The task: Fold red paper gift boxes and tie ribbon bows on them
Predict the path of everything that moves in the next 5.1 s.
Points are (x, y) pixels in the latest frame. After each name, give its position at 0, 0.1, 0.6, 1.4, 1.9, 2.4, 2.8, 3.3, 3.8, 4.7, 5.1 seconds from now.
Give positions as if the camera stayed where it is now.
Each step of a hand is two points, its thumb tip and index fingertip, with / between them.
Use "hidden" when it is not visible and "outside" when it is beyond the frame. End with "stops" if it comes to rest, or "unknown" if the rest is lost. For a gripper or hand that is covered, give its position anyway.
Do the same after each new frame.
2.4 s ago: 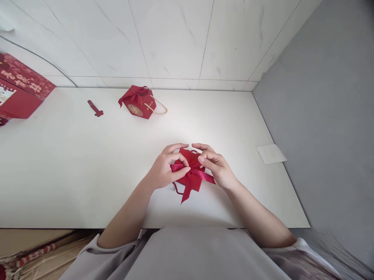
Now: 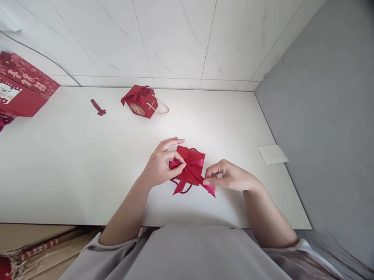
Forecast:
red gift box with satin bow and dark red cord handles: (189, 166) (188, 165) (189, 161) (188, 161) (187, 165) (188, 169) (187, 168) (186, 147) (179, 142) (185, 135) (183, 134)
left hand: (183, 163)/(184, 166) (183, 162)/(184, 165) (184, 159)/(184, 162) (181, 162)/(176, 166) (181, 159)/(174, 170) (181, 163)/(171, 172) (174, 190)/(180, 141) (183, 158)/(174, 134) (178, 155)/(165, 132) (173, 131)/(181, 124) (173, 133)/(178, 124)
right hand: (204, 183)/(211, 190) (202, 184)/(209, 192) (199, 220)/(204, 223) (203, 160)/(200, 152) (201, 165)/(202, 172) (203, 163)/(205, 172) (210, 180)/(202, 147) (207, 167)/(204, 147) (200, 158)/(200, 161) (193, 139)/(194, 118) (195, 141)/(196, 119)

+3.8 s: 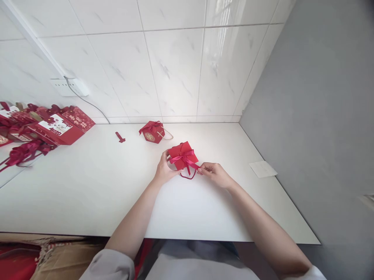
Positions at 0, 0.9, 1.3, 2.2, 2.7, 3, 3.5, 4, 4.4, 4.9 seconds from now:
red gift box with satin bow and dark red cord handles: (183, 156) (188, 151) (186, 151) (184, 151) (191, 150) (188, 153) (186, 151) (186, 151) (186, 151) (179, 146)
left hand: (183, 169)/(173, 150) (178, 149)/(185, 145) (178, 151)/(182, 145) (173, 148)/(178, 145) (175, 148)/(180, 145) (179, 152)/(181, 144) (176, 149)/(180, 145) (176, 149)/(180, 145) (176, 149)/(180, 145) (167, 144)/(181, 145)
right hand: (200, 169)/(201, 174) (194, 154)/(194, 140) (195, 155)/(195, 140) (194, 155)/(190, 143) (197, 152)/(194, 142) (196, 154)/(193, 142) (197, 153)/(193, 142) (196, 153)/(193, 142) (197, 153)/(193, 142) (200, 149)/(196, 142)

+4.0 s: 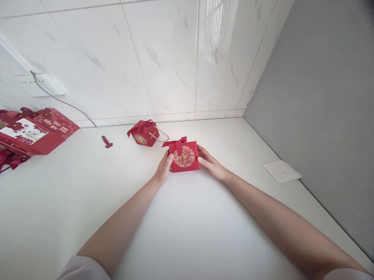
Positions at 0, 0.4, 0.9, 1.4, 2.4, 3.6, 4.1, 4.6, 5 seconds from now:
red gift box with satin bow and dark red cord handles: (184, 156) (184, 156) (176, 150) (177, 151) (189, 146) (190, 156) (190, 156) (190, 157) (174, 147)
left hand: (172, 153)/(177, 147) (171, 153)/(177, 148) (160, 148)/(178, 147) (170, 152)/(188, 155) (174, 153)/(178, 145) (179, 157)/(181, 149) (179, 157)/(181, 150) (180, 158)/(181, 149) (160, 149)/(175, 147)
right hand: (198, 157)/(193, 143) (198, 157)/(192, 143) (201, 151)/(196, 142) (198, 155)/(194, 147) (202, 152)/(195, 143) (194, 167)/(190, 157) (194, 167)/(190, 158) (194, 167)/(190, 157) (195, 164)/(193, 146)

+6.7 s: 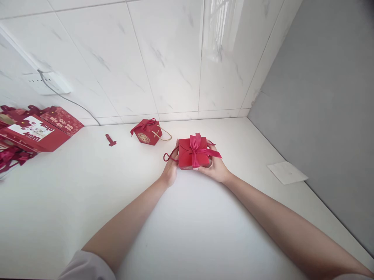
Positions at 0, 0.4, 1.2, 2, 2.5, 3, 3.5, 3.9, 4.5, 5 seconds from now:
red gift box with satin bow and dark red cord handles: (193, 153) (195, 155) (195, 150) (195, 151) (193, 151) (193, 150) (188, 150) (183, 151) (158, 144) (160, 144)
left hand: (180, 155)/(185, 146) (183, 163)/(183, 144) (183, 163)/(183, 158) (173, 151)/(169, 153) (178, 156)/(168, 137) (187, 162)/(180, 144) (173, 149)/(179, 149) (176, 152)/(174, 140) (147, 144)/(162, 139) (150, 143)/(166, 140)

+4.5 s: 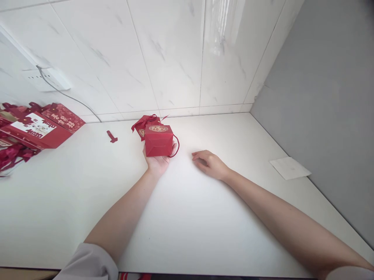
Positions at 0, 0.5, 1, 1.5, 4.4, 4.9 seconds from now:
red gift box with satin bow and dark red cord handles: (158, 140) (160, 140) (173, 143) (185, 147) hidden hidden
left hand: (147, 140)/(163, 135) (150, 139)/(167, 136) (158, 143)/(170, 137) (179, 153)/(167, 134) outside (74, 136)/(59, 135)
right hand: (197, 163)/(193, 161) (197, 165)/(191, 161) (198, 163)/(192, 157) (210, 144)/(209, 134) (207, 157)/(204, 156) (203, 157)/(200, 158)

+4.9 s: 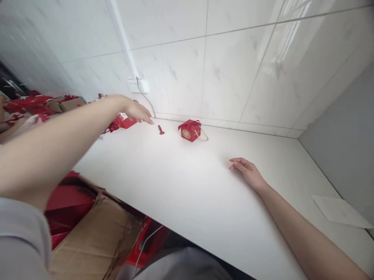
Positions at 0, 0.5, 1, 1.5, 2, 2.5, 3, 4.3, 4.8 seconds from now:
red gift box with ribbon bow and gold rope handles: (191, 131) (190, 128) (216, 158) (224, 178) (223, 175) (208, 170) (209, 169) (213, 174) (216, 169)
left hand: (153, 119)/(145, 117) (197, 136)/(179, 124) (206, 167)/(201, 140) (211, 178)/(213, 148) (200, 153)/(202, 151) (187, 143)/(188, 138) (205, 163)/(201, 160) (213, 161)/(206, 170) (213, 162)/(207, 171)
right hand: (234, 161)/(231, 162) (230, 158)/(227, 158) (239, 153)/(235, 150) (235, 158)/(229, 153) (236, 156)/(232, 155) (232, 160)/(228, 168) (227, 160)/(229, 164) (199, 199)/(196, 196) (211, 183)/(203, 179)

